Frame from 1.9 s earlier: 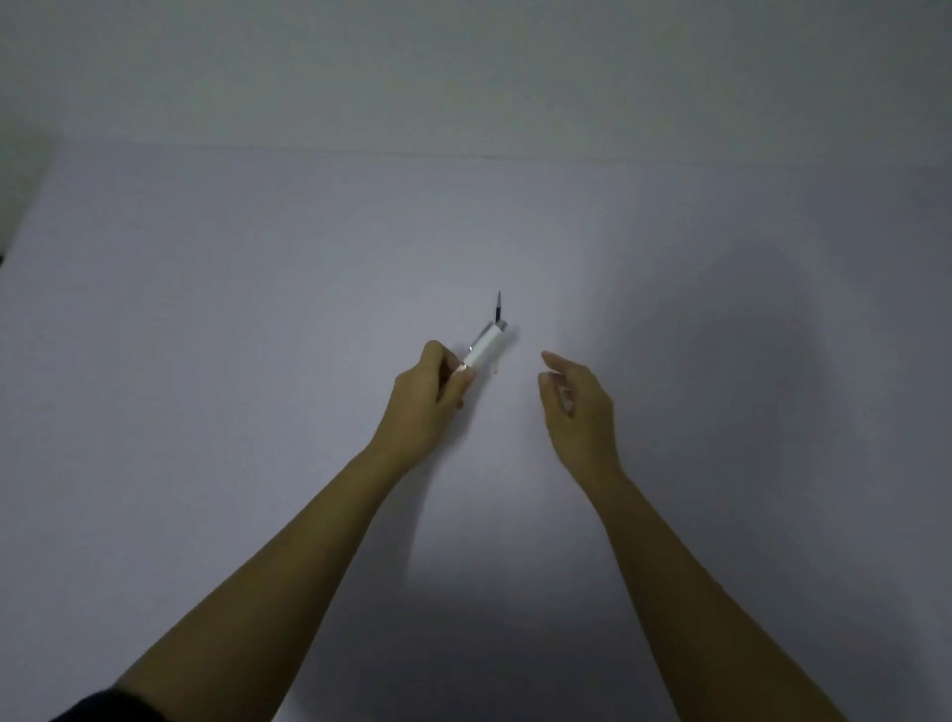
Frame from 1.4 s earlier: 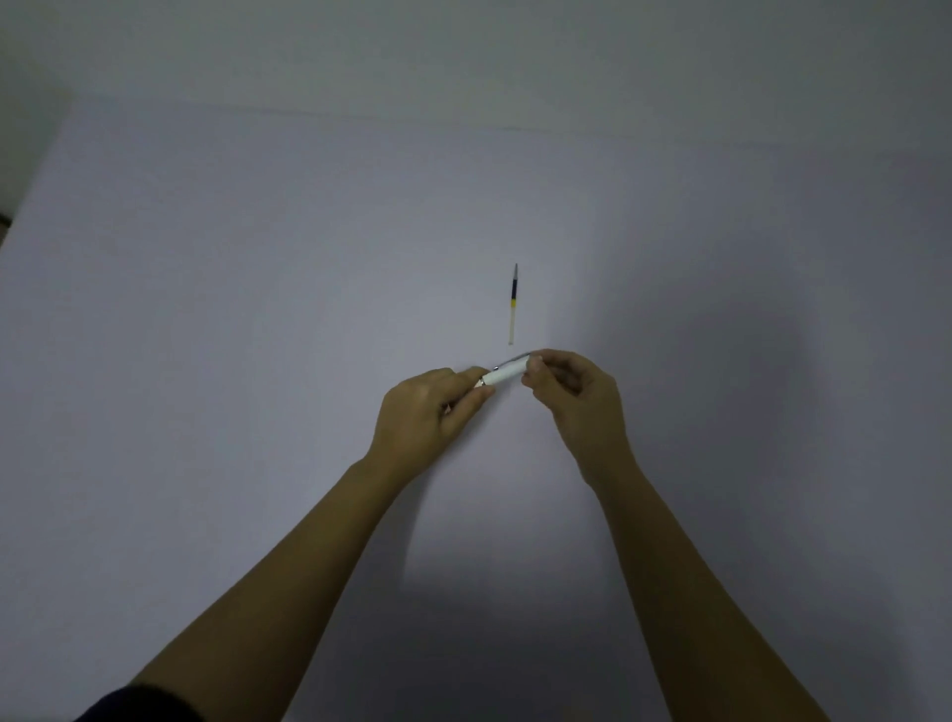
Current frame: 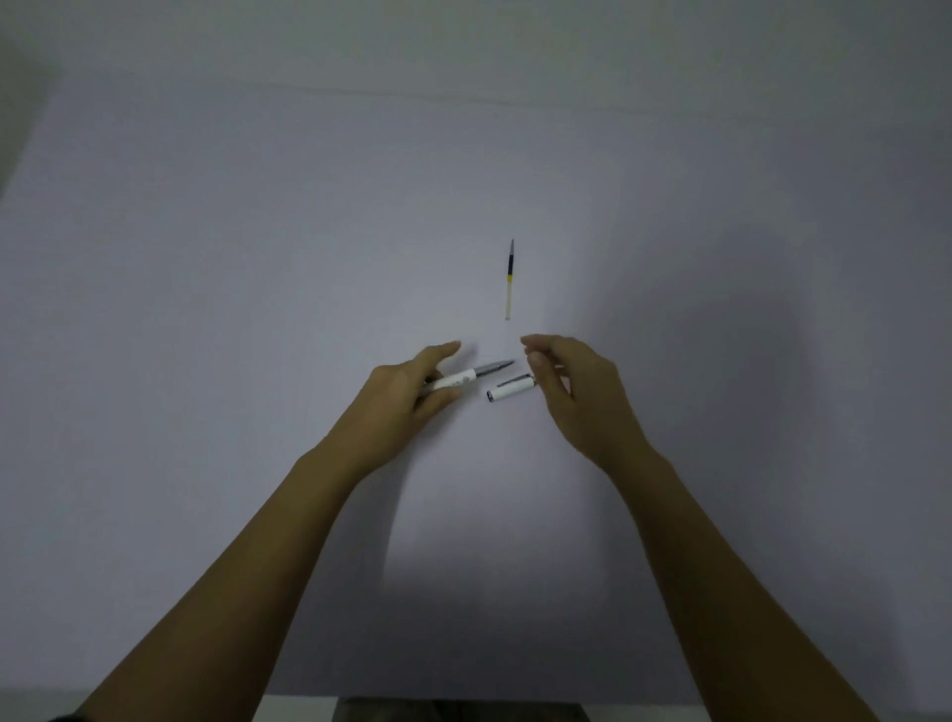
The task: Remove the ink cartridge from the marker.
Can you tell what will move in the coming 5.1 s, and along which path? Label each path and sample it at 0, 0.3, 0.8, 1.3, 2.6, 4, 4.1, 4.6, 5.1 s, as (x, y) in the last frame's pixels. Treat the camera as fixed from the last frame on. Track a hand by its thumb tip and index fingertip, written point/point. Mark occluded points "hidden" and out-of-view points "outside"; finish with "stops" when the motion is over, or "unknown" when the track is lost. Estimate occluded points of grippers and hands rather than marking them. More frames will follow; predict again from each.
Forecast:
white marker barrel: (446, 383) (465, 382) (475, 386) (477, 397) (476, 383) (463, 390) stops
silver metal tip section: (494, 368) (502, 380) (506, 388) (513, 397) (523, 373) (516, 364) (518, 358) (525, 358) (559, 325)
left hand: (456, 387)/(459, 358) (469, 384)/(468, 381) (476, 389)/(476, 382) (474, 404)/(476, 389) (466, 387)/(470, 385) (463, 398)/(465, 385) stops
right hand: (536, 355)/(526, 342) (513, 375)/(508, 393) (513, 383)/(508, 387) (522, 388)/(520, 396) (527, 365)/(527, 369) (526, 353)/(540, 307) (527, 356)/(545, 303) (528, 361)/(551, 294) (550, 338)/(588, 288)

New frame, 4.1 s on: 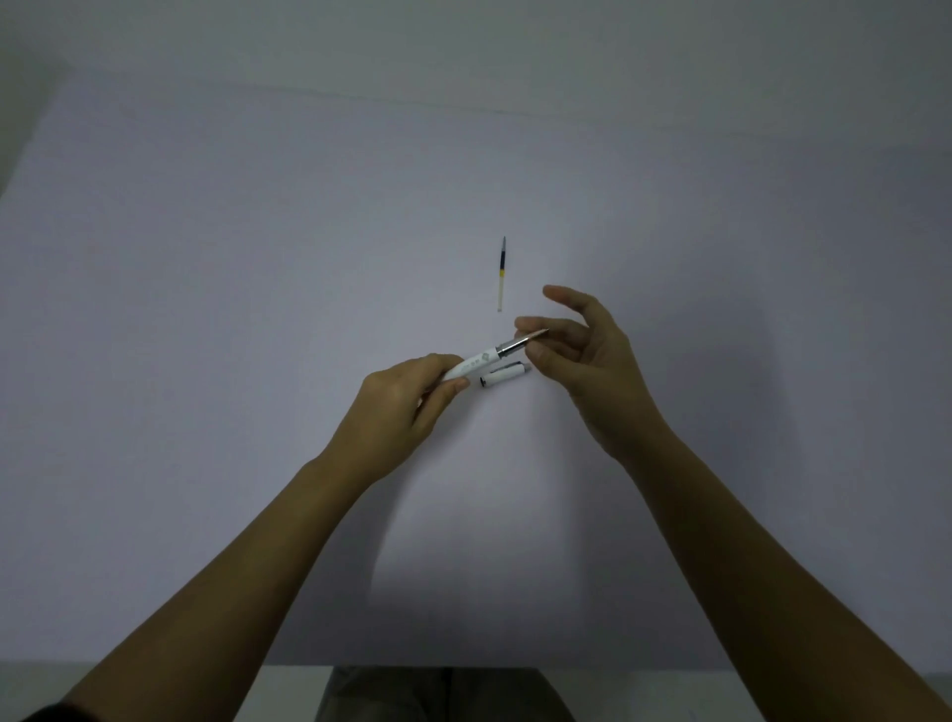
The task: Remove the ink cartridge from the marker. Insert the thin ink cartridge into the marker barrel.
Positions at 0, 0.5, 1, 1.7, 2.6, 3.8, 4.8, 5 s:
white marker barrel: (461, 368) (471, 373) (465, 374) (449, 364) (470, 354) (445, 277) stops
silver metal tip section: (518, 342) (525, 342) (556, 313) (524, 398) (512, 386) stops
white ink cartridge with black tip: hidden hidden (515, 344) (487, 329) (510, 311) (510, 271) stops
thin black and yellow ink cartridge: (501, 274) (501, 274) (501, 274) (501, 274) (501, 274) (502, 282) (519, 234) (517, 234)
left hand: (460, 379)/(462, 366) (468, 383)/(470, 369) (463, 385)/(465, 372) (448, 369)/(452, 367) (474, 359)/(473, 351) (447, 280)/(446, 278) (449, 288)/(452, 280) (451, 281)/(454, 275)
right hand: (526, 342)/(543, 292) (526, 347)/(549, 283) (547, 325)/(583, 279) (519, 389)/(535, 391) (514, 304)/(509, 295) (495, 249)/(509, 242) (528, 220)/(526, 215) (526, 221)/(525, 217)

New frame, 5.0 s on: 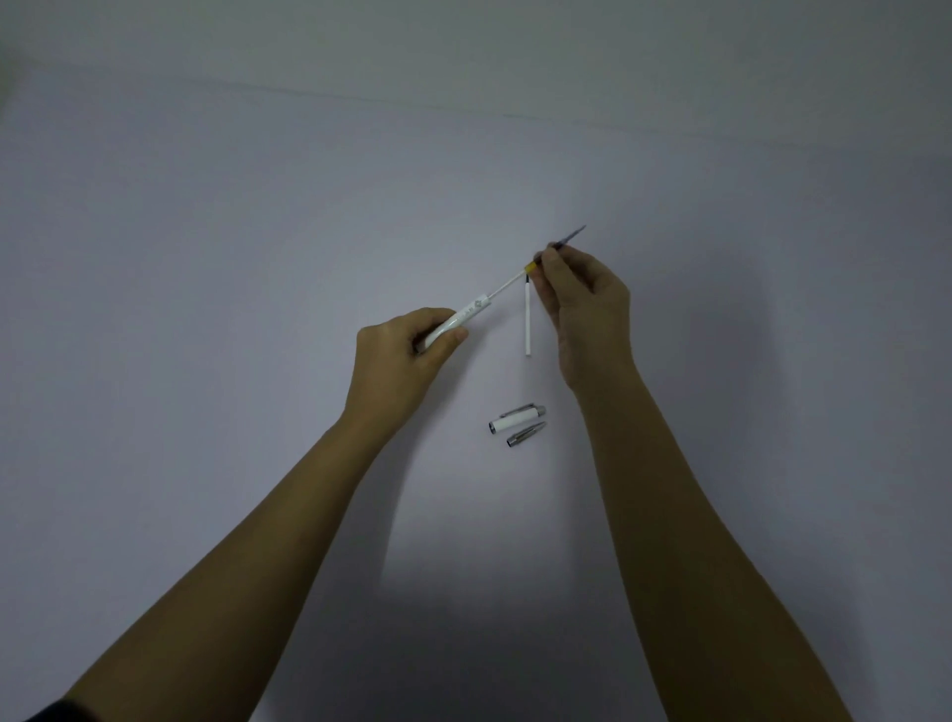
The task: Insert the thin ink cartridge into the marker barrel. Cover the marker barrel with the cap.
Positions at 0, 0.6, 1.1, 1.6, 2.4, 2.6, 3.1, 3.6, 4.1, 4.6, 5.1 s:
white marker barrel: (455, 320) (460, 313) (454, 336) (451, 355) (451, 396) (451, 398) (456, 399) (455, 398) (451, 394) (454, 384) (462, 378)
silver metal tip section: (525, 435) (525, 435) (525, 435) (527, 436) (565, 374) (563, 371) (518, 394) (508, 396) (506, 388) (513, 377) (520, 371)
thin black and yellow ink cartridge: (533, 266) (502, 286) (498, 309) (494, 328) (500, 382) (500, 383) hidden hidden hidden hidden hidden
left hand: (457, 324)/(460, 315) (464, 318)/(466, 305) (455, 344)/(458, 331) (454, 363)/(456, 347) (450, 405)/(456, 384) (450, 406)/(456, 385) (453, 407)/(463, 387) (447, 408)/(456, 385) (441, 399)/(452, 380) (445, 392)/(456, 371) (452, 385)/(461, 363)
right hand: (544, 255)/(543, 252) (517, 279)/(503, 278) (551, 367)/(558, 361) (519, 435)/(545, 425) (566, 378)/(576, 364) (564, 374)/(574, 360) (528, 402)/(529, 384) (525, 381)/(525, 407) (525, 373)/(520, 385) (512, 384)/(518, 359) (519, 367)/(527, 364)

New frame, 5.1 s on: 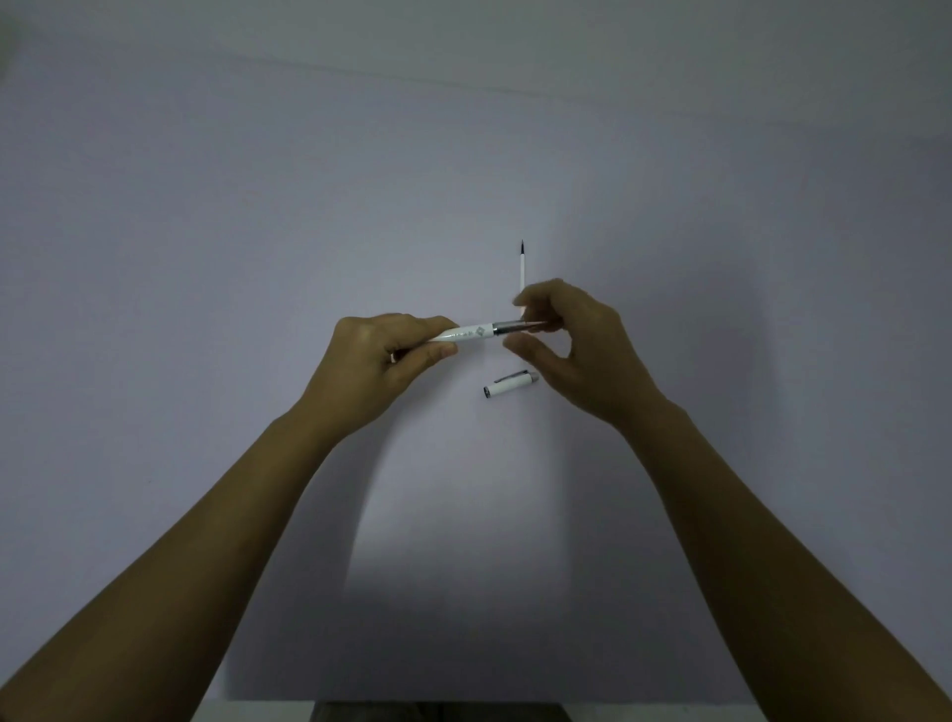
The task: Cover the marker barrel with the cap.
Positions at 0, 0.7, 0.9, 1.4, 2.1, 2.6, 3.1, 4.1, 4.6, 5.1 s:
white marker barrel: (458, 333) (462, 327) (461, 320) (469, 315) (471, 305) (469, 305) (442, 309) (434, 330) (438, 333) (443, 330)
white marker cap with clip: (510, 384) (510, 384) (510, 384) (510, 384) (510, 384) (510, 384) (507, 383) (536, 315) (532, 318) (505, 317)
silver metal tip section: (515, 326) (510, 320) (513, 310) (513, 308) (520, 298) (511, 296) (494, 293) (487, 319) (488, 324) hidden
left hand: (449, 340)/(458, 320) (454, 333)/(463, 314) (453, 328)/(463, 308) (460, 319)/(470, 302) (462, 307)/(472, 293) (461, 312)/(469, 291) (434, 316)/(441, 298) (427, 337)/(436, 319) (430, 340)/(441, 319) (438, 336)/(447, 320)
right hand: (513, 323)/(522, 321) (523, 304)/(528, 319) (519, 307)/(521, 311) (524, 295)/(532, 312) (518, 298)/(528, 297) (518, 284)/(524, 296) (526, 377)/(521, 349) (548, 323)/(549, 300) (546, 320)/(545, 298) (524, 316)/(519, 302)

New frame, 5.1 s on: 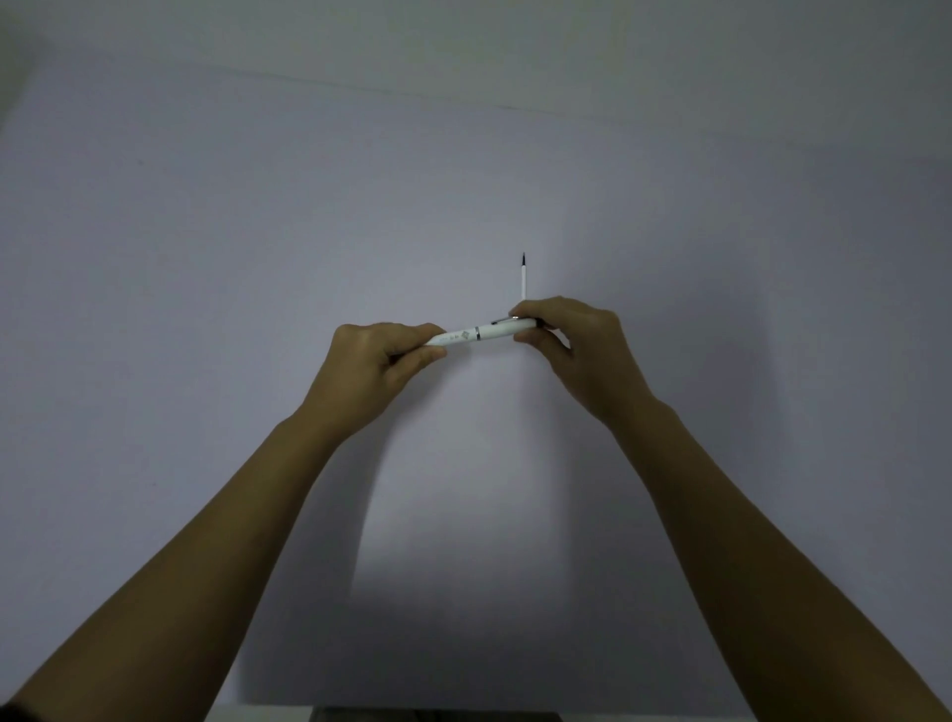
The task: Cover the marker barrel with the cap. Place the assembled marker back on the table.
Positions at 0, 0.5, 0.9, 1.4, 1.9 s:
white marker barrel: (445, 339) (451, 344) (471, 331) (481, 307) (482, 307)
white marker cap with clip: (506, 327) (502, 308) (507, 282) (485, 266) (486, 264)
left hand: (439, 345)/(449, 329) (448, 350)/(458, 335) (465, 342)/(467, 335) (478, 318)/(471, 344) (484, 318)/(471, 335)
right hand: (523, 327)/(519, 313) (523, 297)/(512, 282) (532, 281)/(533, 250) (540, 334)/(561, 300) (542, 338)/(561, 301)

